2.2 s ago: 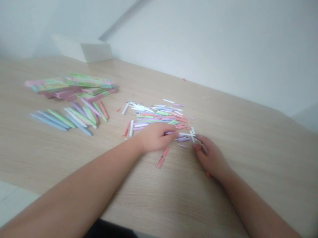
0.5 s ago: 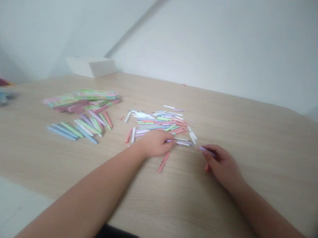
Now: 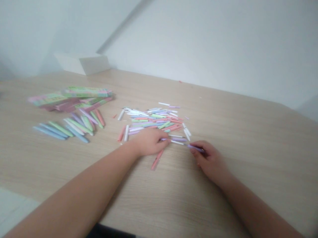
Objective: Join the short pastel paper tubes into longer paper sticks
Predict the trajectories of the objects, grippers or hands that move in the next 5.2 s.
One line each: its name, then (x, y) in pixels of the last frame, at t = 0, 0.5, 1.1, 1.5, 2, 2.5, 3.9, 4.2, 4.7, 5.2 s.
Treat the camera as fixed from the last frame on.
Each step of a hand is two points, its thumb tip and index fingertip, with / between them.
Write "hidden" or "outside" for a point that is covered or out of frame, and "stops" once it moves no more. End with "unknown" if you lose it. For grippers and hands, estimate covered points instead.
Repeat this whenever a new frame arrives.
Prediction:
slim purple tube: (196, 148) (195, 151) (195, 153) (193, 154) (191, 154) (190, 152) (174, 134) (168, 128) (164, 135) (169, 138)
thin white stick: (177, 142) (183, 148) hidden hidden hidden hidden hidden hidden hidden hidden
short purple tube: (164, 139) (175, 147) (178, 149) (177, 150) (176, 149) (175, 149) (162, 134) (158, 129) (159, 133) (159, 136)
left hand: (170, 142)/(165, 144) (178, 150)/(176, 151) (178, 151)/(178, 153) (178, 152)/(176, 154) (178, 151)/(176, 153) (181, 152)/(182, 152) (170, 133)/(171, 135) (166, 129)/(167, 132) (165, 134)/(165, 135) (164, 137)/(163, 139)
right hand: (192, 149)/(190, 146) (189, 151)/(188, 148) (188, 153)/(187, 150) (187, 153)/(187, 151) (186, 153)/(185, 150) (186, 154)/(184, 147) (180, 169)/(172, 153) (163, 148)/(160, 135) (168, 139)/(166, 133) (169, 140)/(167, 137)

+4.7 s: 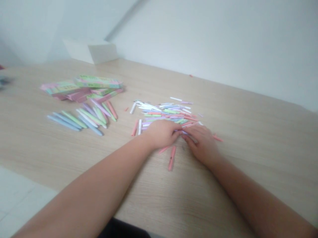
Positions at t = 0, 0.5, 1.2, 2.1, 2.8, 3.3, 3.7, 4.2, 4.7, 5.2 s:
slim purple tube: (186, 134) (190, 137) (191, 135) (184, 135) (188, 135) (193, 135) (197, 136) (202, 137) (202, 137) (200, 137)
thin white stick: hidden hidden hidden hidden hidden (184, 133) (184, 131) (184, 125) (183, 126) (181, 130)
short purple tube: (177, 131) (178, 133) (179, 130) (178, 131) (178, 131) (174, 129) (169, 140) stops
left hand: (182, 132)/(180, 132) (181, 135)/(178, 137) (177, 133)/(177, 134) (178, 135)/(178, 136) (180, 134)/(178, 136) (176, 132)/(177, 133) (176, 130)/(176, 132) (166, 118)/(163, 122) (169, 132)/(166, 132) (168, 129)/(167, 130)
right hand: (184, 137)/(181, 131) (185, 138)/(182, 135) (189, 136)/(184, 132) (187, 137)/(183, 136) (186, 137)/(183, 135) (190, 137)/(188, 137) (190, 135)/(187, 135) (195, 131)/(193, 135) (193, 132)/(192, 137) (191, 134)/(189, 133)

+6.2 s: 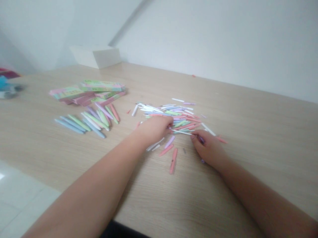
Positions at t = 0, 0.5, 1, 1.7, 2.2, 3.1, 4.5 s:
thin white stick: (182, 132) (181, 132) (183, 142) (182, 142) (186, 133) (192, 154) hidden
wide lilac tube: hidden (166, 137) (171, 137) (173, 135) (169, 135) (158, 154) (163, 163)
left hand: (170, 131)/(171, 128) (174, 124)/(166, 126) (176, 121)/(167, 126) (180, 121)/(172, 122) (179, 115)/(172, 119) (183, 151)/(194, 145) (194, 170)/(194, 153)
right hand: (192, 136)/(190, 136) (192, 137)/(189, 136) (194, 135)/(190, 134) (191, 144)/(190, 145) (198, 138)/(198, 143) (208, 157)/(204, 157) (198, 163)/(196, 164)

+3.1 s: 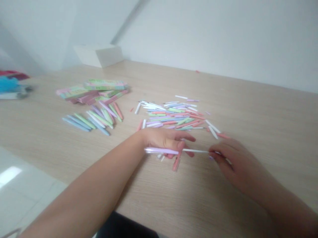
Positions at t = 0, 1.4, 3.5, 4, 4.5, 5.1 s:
slim purple tube: hidden hidden (220, 155) (217, 156) (208, 153) (202, 159)
wide lilac tube: (161, 151) (167, 159) hidden hidden hidden hidden
left hand: (186, 148)/(198, 142) (198, 167)/(198, 150) (200, 145)/(185, 154) (200, 148)/(186, 156) (198, 148)/(184, 155) (212, 147)/(207, 148)
right hand: (212, 155)/(209, 155) (202, 160)/(200, 161) (210, 154)/(211, 151) (209, 158)/(203, 154) (206, 158)/(199, 150) (194, 160)/(190, 156)

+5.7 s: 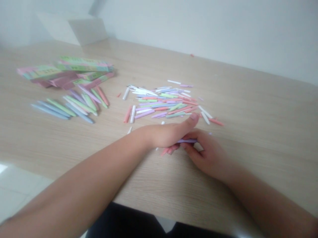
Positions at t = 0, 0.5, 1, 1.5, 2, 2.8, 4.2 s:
slim purple tube: (187, 141) (179, 146) (183, 138) (202, 131) (195, 129) (195, 131) (202, 129)
right hand: (185, 144)/(181, 140) (182, 148)/(174, 142) (188, 142)/(183, 138) (202, 135)/(202, 130) (203, 131)/(204, 131) (201, 133)/(196, 132) (203, 134)/(202, 131)

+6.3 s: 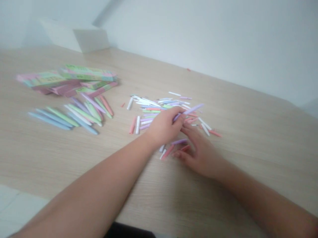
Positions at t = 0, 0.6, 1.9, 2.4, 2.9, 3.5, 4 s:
slim purple tube: (194, 109) (191, 105) (189, 116) (190, 130) (189, 132) (194, 133) (196, 132)
wide coral tube: (182, 149) (172, 154) hidden hidden hidden hidden hidden
tapered coral tube: (215, 134) (215, 134) (186, 124) hidden hidden hidden hidden
left hand: (185, 116)/(188, 116) (182, 111)/(185, 112) (182, 120)/(181, 122) (184, 131)/(182, 133) (186, 133)/(184, 133) (182, 137)/(186, 129) (188, 133)/(186, 133)
right hand: (177, 155)/(177, 129) (164, 157)/(166, 132) (182, 130)/(188, 110) (198, 132)/(194, 129) (195, 134)/(191, 133) (192, 135)/(189, 131) (196, 134)/(193, 131)

